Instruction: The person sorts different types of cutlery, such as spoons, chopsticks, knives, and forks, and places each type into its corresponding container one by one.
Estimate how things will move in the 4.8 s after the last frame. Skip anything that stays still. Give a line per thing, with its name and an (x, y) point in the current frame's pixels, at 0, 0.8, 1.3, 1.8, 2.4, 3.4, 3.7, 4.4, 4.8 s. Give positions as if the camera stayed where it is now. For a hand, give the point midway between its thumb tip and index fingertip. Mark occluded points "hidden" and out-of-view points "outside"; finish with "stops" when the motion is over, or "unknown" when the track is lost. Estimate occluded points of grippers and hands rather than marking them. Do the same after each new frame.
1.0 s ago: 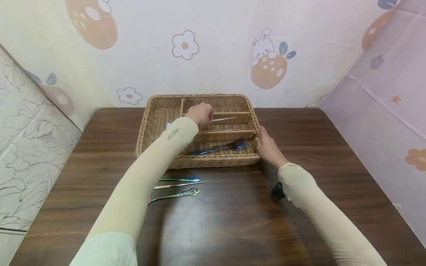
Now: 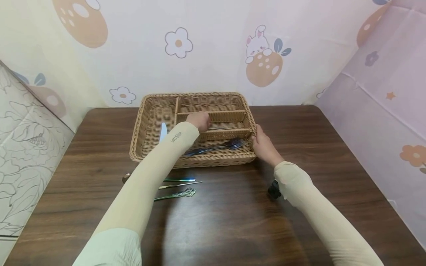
left hand: (210, 125) (210, 125) (194, 112) (164, 106) (145, 118) (143, 122) stops
right hand: (262, 129) (262, 129) (262, 129) (261, 129) (262, 128) (253, 127) (229, 133) (181, 174) (177, 192)

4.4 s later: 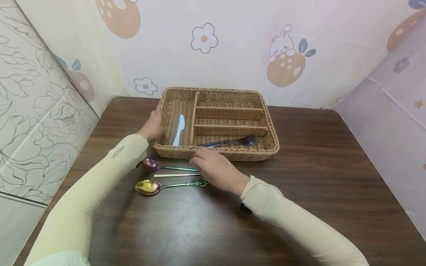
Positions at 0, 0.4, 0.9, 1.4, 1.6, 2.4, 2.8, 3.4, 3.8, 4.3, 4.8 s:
gold spoon with ornate handle: (171, 185) (171, 185) (172, 185) (173, 186) (174, 187) (181, 190) (190, 181) (205, 165) (210, 157) (213, 151) (220, 146)
right hand: (200, 165) (194, 182) (195, 186) (196, 184) (198, 187) (205, 190) (213, 182) (228, 167) (233, 160) (237, 155) (241, 149)

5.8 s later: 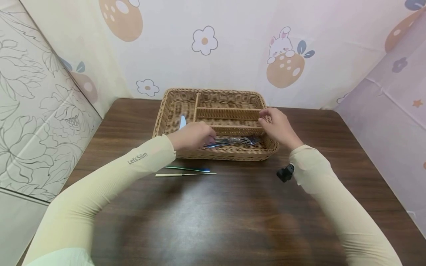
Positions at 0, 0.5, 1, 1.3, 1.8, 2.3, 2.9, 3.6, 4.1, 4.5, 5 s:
gold spoon with ornate handle: (220, 140) (219, 138) (217, 130) (216, 122) (219, 108) (224, 98) (230, 94) (231, 97) (231, 103) (229, 107) hidden
left hand: (219, 143) (219, 141) (218, 134) (219, 124) (223, 108) (228, 99) (234, 96) (235, 97) (233, 101) (229, 106) (229, 107)
right hand: (266, 116) (275, 125) (278, 125) stops

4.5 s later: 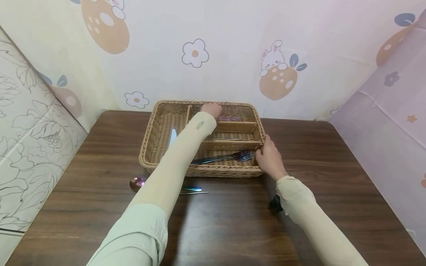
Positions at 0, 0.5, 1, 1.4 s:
left hand: (222, 117) (221, 119) (221, 118) (218, 109)

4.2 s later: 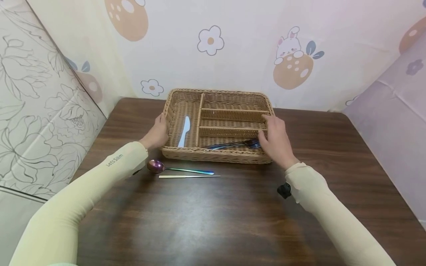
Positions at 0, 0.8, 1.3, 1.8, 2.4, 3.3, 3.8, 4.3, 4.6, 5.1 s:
white and silver chopstick: (189, 177) (189, 177) (188, 176) (189, 177) (189, 177) (201, 163) (209, 158) (216, 156) (216, 156) (215, 152)
left hand: (168, 122) (168, 121) (168, 121) (168, 121) (168, 121) (169, 119) (205, 127) (218, 160) (218, 160) (214, 155)
right hand: (268, 122) (213, 173) (208, 177) (209, 178) (210, 178) (226, 165) (235, 160) (237, 157) (238, 157) (257, 134)

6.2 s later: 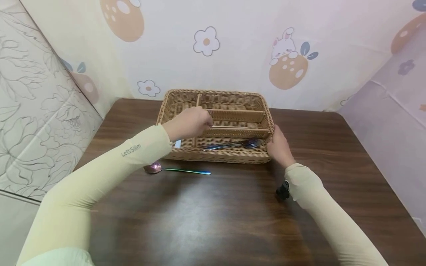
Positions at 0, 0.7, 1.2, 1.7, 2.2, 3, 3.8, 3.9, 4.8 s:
white and silver chopstick: (217, 128) (238, 111) (236, 117) (232, 123) (231, 129) (228, 126) hidden hidden (228, 128)
left hand: (216, 128) (236, 113) (235, 113) (233, 118) (233, 116) (233, 117) (233, 115) (232, 115) (209, 115)

